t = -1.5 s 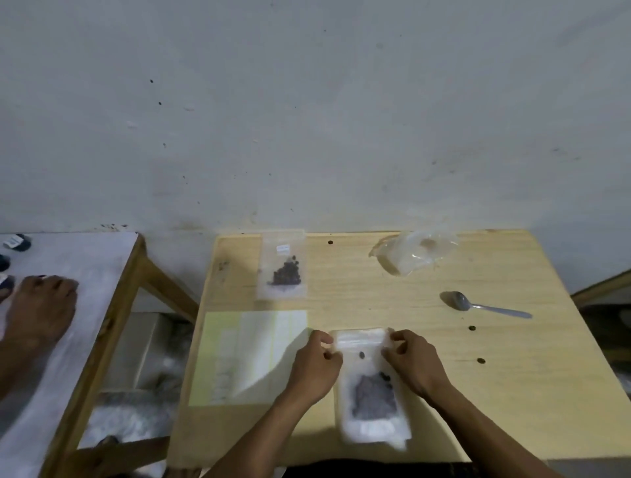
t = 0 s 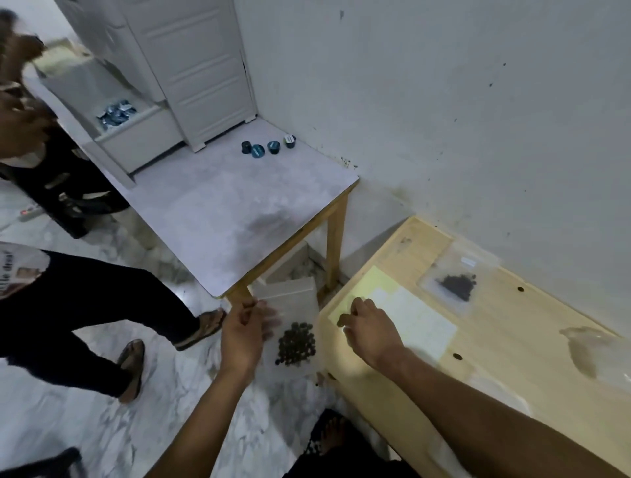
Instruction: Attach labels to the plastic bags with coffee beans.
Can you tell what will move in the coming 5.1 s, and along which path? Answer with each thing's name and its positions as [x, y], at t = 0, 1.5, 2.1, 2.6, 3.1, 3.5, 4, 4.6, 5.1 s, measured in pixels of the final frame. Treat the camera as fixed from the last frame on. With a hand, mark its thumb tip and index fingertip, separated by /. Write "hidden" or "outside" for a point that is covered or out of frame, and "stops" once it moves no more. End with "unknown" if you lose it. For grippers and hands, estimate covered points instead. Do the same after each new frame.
clear zip bag of coffee beans: [291, 330] [422, 341] [427, 326] [433, 325] [459, 286] [466, 275] stops
clear zip bag of coffee beans: [478, 419] [478, 419] [478, 419] [478, 419] [478, 419] [478, 419] [478, 419] [483, 439] [438, 379]
small white label: hidden [416, 308] [425, 302] [429, 299] [460, 271] [472, 263] stops
left hand: [259, 303]/[265, 304] [413, 287]/[417, 293] [416, 281]/[418, 284] [424, 291]/[417, 281] [428, 283]/[436, 263] [442, 268]/[438, 252] [455, 309]/[463, 310] [474, 384]/[476, 372] [438, 326]/[436, 331]
right hand: [347, 326]/[337, 319] [428, 309]/[427, 314] [440, 301]/[442, 313] [452, 322]/[452, 308] [482, 316]/[482, 304] [478, 302]/[492, 286] [530, 368]/[527, 357] [532, 414]/[539, 427] [479, 348]/[481, 360]

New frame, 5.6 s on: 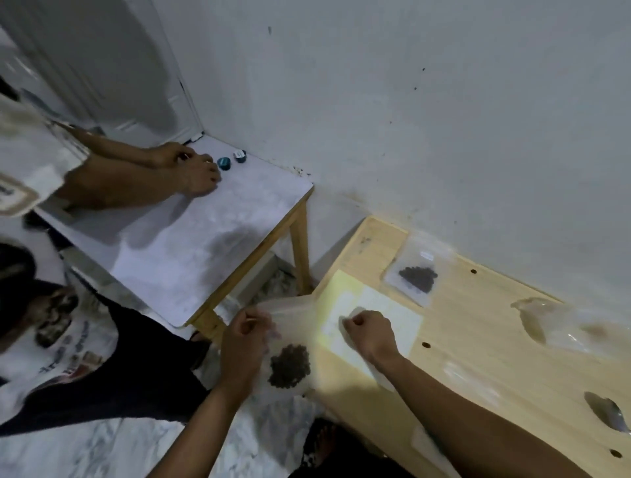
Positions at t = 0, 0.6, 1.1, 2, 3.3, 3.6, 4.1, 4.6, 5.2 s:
clear zip bag of coffee beans: [288, 351] [282, 347] [328, 322] [404, 315] [422, 281] [422, 268] stops
clear zip bag of coffee beans: [456, 404] [456, 404] [456, 404] [456, 404] [456, 404] [456, 404] [456, 404] [456, 404] [453, 390]
small white label: hidden hidden [359, 300] [412, 291] [426, 264] [430, 251] stops
left hand: [266, 318]/[269, 321] [257, 318]/[258, 322] [307, 291]/[312, 292] [407, 275]/[402, 280] [390, 290]/[398, 268] [390, 262]/[403, 250] [396, 271]/[401, 256] [451, 369]/[452, 358] [436, 340]/[439, 340]
right hand: [345, 316]/[358, 339] [330, 320]/[336, 326] [366, 300]/[364, 298] [418, 292]/[420, 291] [450, 312]/[457, 280] [437, 293]/[451, 269] [463, 309]/[474, 291] [508, 399]/[509, 393] [481, 356]/[496, 379]

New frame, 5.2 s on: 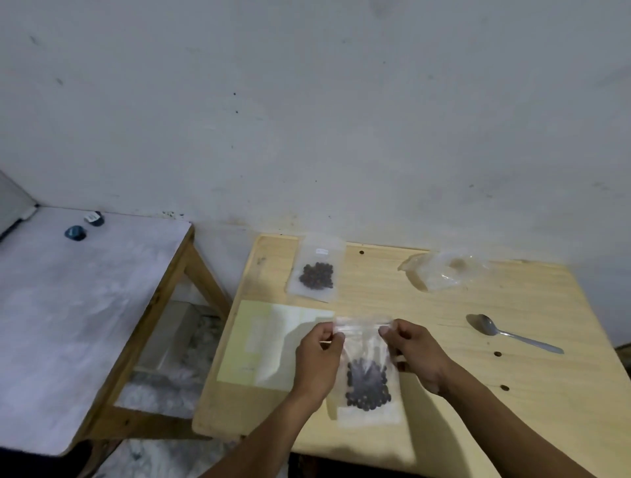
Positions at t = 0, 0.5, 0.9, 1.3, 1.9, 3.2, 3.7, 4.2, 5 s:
clear zip bag of coffee beans: [366, 371] [266, 371] [177, 419] [184, 420] [237, 367] [332, 323] [330, 318] [330, 295] [319, 265]
small white label: hidden hidden hidden hidden [281, 320] [330, 295] [332, 295] [330, 270] [319, 248]
left hand: [341, 332]/[344, 330] [227, 348]/[233, 345] [128, 411]/[131, 407] [135, 412]/[141, 408] [201, 339]/[210, 340] [327, 294]/[314, 279] [322, 295]/[313, 281] [309, 297]/[310, 277] [297, 262]/[293, 251]
right hand: [380, 328]/[395, 344] [266, 323]/[273, 336] [250, 361]/[237, 357] [245, 365]/[244, 363] [290, 317]/[282, 324] [330, 293]/[360, 261] [352, 291]/[350, 278] [359, 305]/[359, 270] [342, 269]/[346, 257]

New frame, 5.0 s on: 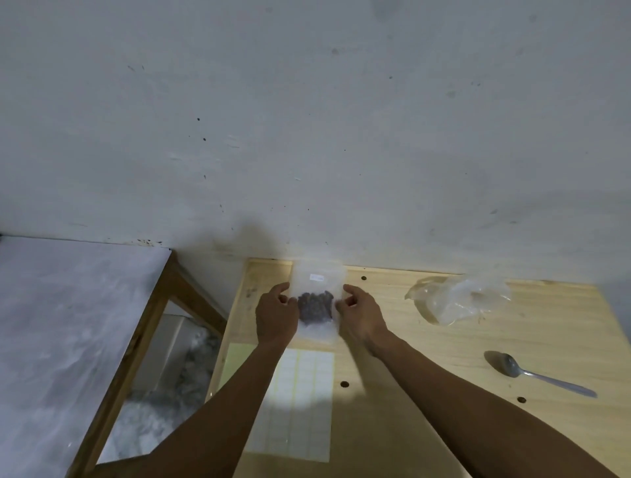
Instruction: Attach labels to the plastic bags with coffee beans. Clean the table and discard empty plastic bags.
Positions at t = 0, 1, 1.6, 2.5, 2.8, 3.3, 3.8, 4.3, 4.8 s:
left hand: [291, 297]/[287, 283] [288, 355]/[272, 327] [335, 398]/[328, 364] [425, 423]/[414, 387] [426, 421]/[414, 387] [428, 424]/[414, 388] [507, 469]/[512, 439] outside/[550, 457] outside/[552, 460]
right hand: [343, 304]/[347, 287] [343, 383]/[340, 388] [396, 412]/[394, 416] [530, 402]/[524, 408] [547, 435]/[543, 439] [543, 449]/[529, 445] outside outside outside

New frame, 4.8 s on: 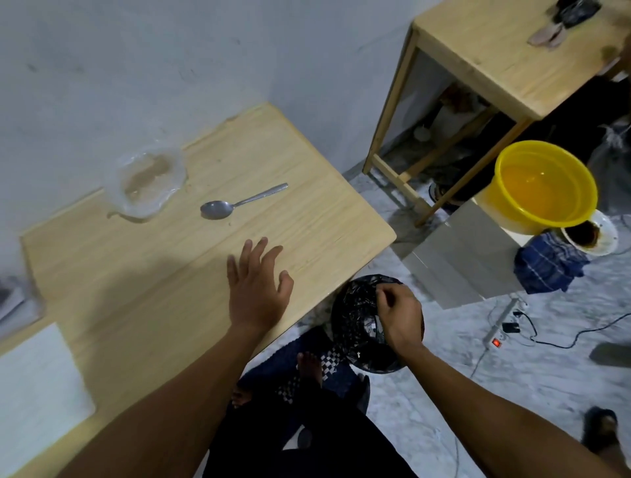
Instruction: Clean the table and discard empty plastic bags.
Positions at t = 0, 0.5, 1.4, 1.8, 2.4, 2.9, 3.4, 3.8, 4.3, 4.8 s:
crumpled empty plastic bag: [145, 179] [145, 179] [173, 179] [303, 239] [376, 329] [362, 329] stops
metal spoon: [243, 201] [243, 201] [243, 201] [243, 201] [243, 201] [243, 201] [243, 201] [236, 204] [234, 152] [226, 146]
left hand: [281, 276]/[276, 252] [222, 288]/[200, 269] [212, 289]/[191, 272] [226, 292]/[223, 269] [297, 271]/[296, 246] [296, 271]/[295, 248] [275, 275]/[271, 252] [178, 283]/[157, 267] stops
right hand: [381, 292]/[378, 290] [277, 222]/[271, 218] [191, 159]/[194, 159] [319, 221]/[314, 230] [408, 334]/[407, 335] [403, 318]/[400, 320] [297, 216]/[293, 208] [248, 200]/[244, 198] [239, 150]/[239, 153] [226, 146]/[234, 152]

